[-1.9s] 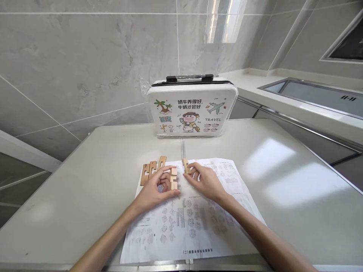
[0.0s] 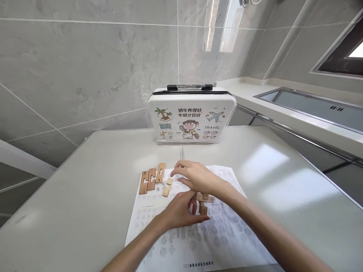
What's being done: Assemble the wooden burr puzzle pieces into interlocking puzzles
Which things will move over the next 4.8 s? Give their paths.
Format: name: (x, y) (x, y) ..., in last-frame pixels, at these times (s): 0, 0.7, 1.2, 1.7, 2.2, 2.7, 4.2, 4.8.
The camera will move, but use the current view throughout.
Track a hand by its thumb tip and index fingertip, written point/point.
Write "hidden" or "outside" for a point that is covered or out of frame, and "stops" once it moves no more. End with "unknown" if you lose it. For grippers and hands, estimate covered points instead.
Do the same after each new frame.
light wooden notched bar: (202, 206) (188, 179) (186, 180) (188, 182) (189, 183) (191, 184) (226, 169) (228, 168)
light wooden notched bar: (206, 198) (186, 175) (183, 174) (184, 176) (192, 175) (193, 178) (226, 169) (231, 170)
light wooden notched key bar: (168, 187) (199, 159) (190, 176) (192, 179) (185, 177) (188, 181) (225, 166) (227, 167)
left hand: (212, 221)/(204, 204) (196, 189)/(187, 170) (190, 185)/(187, 168) (192, 189)/(191, 170) (194, 189)/(189, 169) (198, 194)/(190, 172) (161, 181)/(157, 165) (162, 184)/(162, 167)
right hand: (181, 178)/(172, 178) (202, 164)/(198, 162) (197, 178)/(196, 177) (198, 182)/(191, 179) (193, 180)/(193, 178) (195, 180)/(196, 182) (229, 166)/(235, 175) (230, 166)/(237, 176)

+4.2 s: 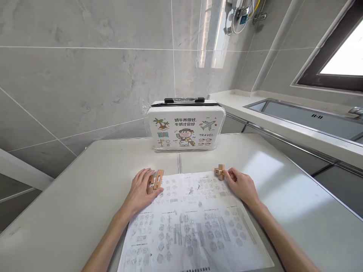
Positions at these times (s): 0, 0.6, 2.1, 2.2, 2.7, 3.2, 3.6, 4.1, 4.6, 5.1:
brown flat C-notched wooden piece: hidden hidden (162, 193) (163, 192) (166, 192) (169, 192) (168, 182) (175, 188) (175, 191) (174, 194)
brown flat C-notched wooden piece: (151, 182) (152, 188) (169, 193) (169, 193) (169, 193) (169, 193) (169, 193) (169, 193) hidden hidden
brown flat wooden piece with closed slot: (158, 180) (158, 179) (179, 187) (181, 184) (182, 182) (182, 183) (186, 176) (182, 182) (182, 187) (179, 192)
left hand: (160, 187)/(155, 171) (161, 190)/(160, 173) (163, 183)/(157, 192) (165, 186)/(156, 194) (170, 193)/(159, 197) (172, 193)/(161, 201) (167, 181)/(166, 191) (174, 189)/(174, 198) (174, 192)/(174, 201) (175, 193)/(177, 202)
right hand: (224, 171)/(230, 180) (224, 171)/(232, 181) (178, 197)/(180, 178) (180, 193)/(184, 177) (181, 191)/(185, 175) (181, 192)/(184, 177) (189, 182)/(188, 173) (189, 192)/(182, 176) (189, 200)/(181, 180) (187, 207)/(178, 183)

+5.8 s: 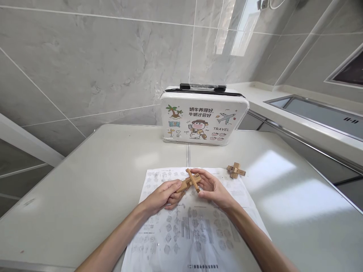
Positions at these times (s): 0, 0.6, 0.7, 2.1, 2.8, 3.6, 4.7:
brown flat C-notched wooden piece: (187, 184) (193, 185) (194, 185) (178, 163) (179, 164) (188, 173) (182, 183)
brown flat C-notched wooden piece: hidden hidden hidden (186, 187) (196, 173) (191, 182) (189, 188)
brown flat wooden piece with closed slot: (193, 181) (188, 186) (188, 187) (178, 170) (179, 172) (186, 180) (185, 188)
left hand: (184, 182)/(180, 193) (185, 183)/(178, 194) (186, 184)/(178, 195) (181, 175)/(182, 174) (182, 176)/(183, 176) (189, 186)/(190, 192) (179, 189)/(176, 201)
right hand: (198, 194)/(192, 171) (192, 205)/(188, 175) (192, 206)/(188, 175) (187, 196)/(184, 176) (200, 179)/(194, 167) (191, 191)/(189, 171) (196, 177)/(192, 182)

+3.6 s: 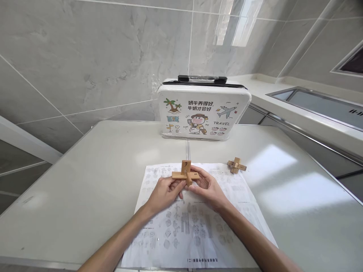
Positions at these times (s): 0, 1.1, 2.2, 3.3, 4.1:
brown flat C-notched wooden piece: (186, 169) (180, 179) (209, 156) (220, 156) (220, 156)
brown flat C-notched wooden piece: (189, 178) (187, 184) (210, 159) (218, 158) (218, 158)
brown flat wooden piece with closed slot: (185, 176) (183, 184) (211, 158) (220, 158) (220, 158)
left hand: (188, 182)/(189, 188) (178, 185)/(175, 197) (178, 170)/(170, 183) (181, 174)/(173, 183) (183, 177)/(174, 185)
right hand: (189, 187)/(188, 166) (195, 173)/(191, 178) (208, 163)/(210, 168) (209, 160)/(211, 166) (191, 173)/(193, 178)

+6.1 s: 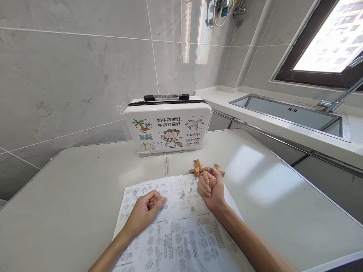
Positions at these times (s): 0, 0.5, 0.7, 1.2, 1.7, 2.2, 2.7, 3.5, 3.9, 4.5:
light wooden notched bar: (217, 168) (218, 168) (218, 168) (221, 173) (191, 200) (179, 225) (168, 210) (168, 209) (166, 204) (165, 203)
light wooden notched bar: (222, 173) (223, 173) (222, 174) (225, 173) (189, 202) (181, 224) (164, 208) (163, 208) (161, 207) (160, 208)
light wooden notched key bar: hidden hidden hidden (220, 170) (194, 197) (182, 223) (173, 206) (173, 207) (172, 200) (171, 200)
left hand: (165, 197)/(157, 209) (165, 197)/(157, 208) (165, 197)/(157, 209) (165, 198)/(158, 210) (173, 212)/(170, 207) (185, 257)/(186, 209) (177, 225)/(170, 197) (177, 227)/(169, 197) (176, 216)/(165, 195) (174, 216)/(165, 193)
right hand: (210, 168)/(210, 185) (214, 165)/(212, 178) (212, 166)/(211, 177) (209, 170)/(204, 182) (184, 205)/(187, 208) (175, 234)/(179, 231) (174, 209)/(175, 217) (171, 214)/(171, 215) (173, 212)/(170, 209) (172, 212)/(171, 210)

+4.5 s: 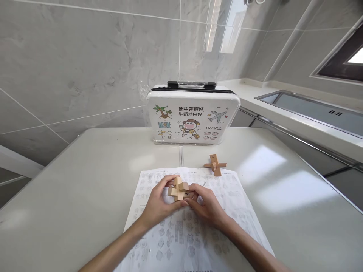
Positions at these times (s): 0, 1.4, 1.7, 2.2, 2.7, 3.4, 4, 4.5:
light wooden notched bar: (179, 189) (171, 178) (167, 176) (167, 178) (166, 177) (168, 197) (171, 194) (167, 198)
light wooden notched bar: (173, 192) (169, 210) (169, 210) (169, 210) (172, 204) (185, 184) (184, 189) (179, 194)
light wooden notched key bar: (184, 187) (185, 186) (183, 187) (180, 192) (179, 192) (179, 192) (178, 193) (173, 196)
left hand: (188, 202)/(179, 179) (177, 184)/(171, 169) (176, 184)/(167, 167) (175, 184)/(167, 170) (173, 183)/(165, 169) (177, 206)/(166, 191) (182, 208)/(175, 183) (183, 204)/(183, 184)
right hand: (185, 198)/(184, 196) (188, 190)/(189, 188) (189, 191)/(190, 191) (186, 196)/(184, 190) (181, 204)/(178, 200) (191, 186)/(192, 186) (188, 193)/(190, 192) (185, 196)/(183, 196)

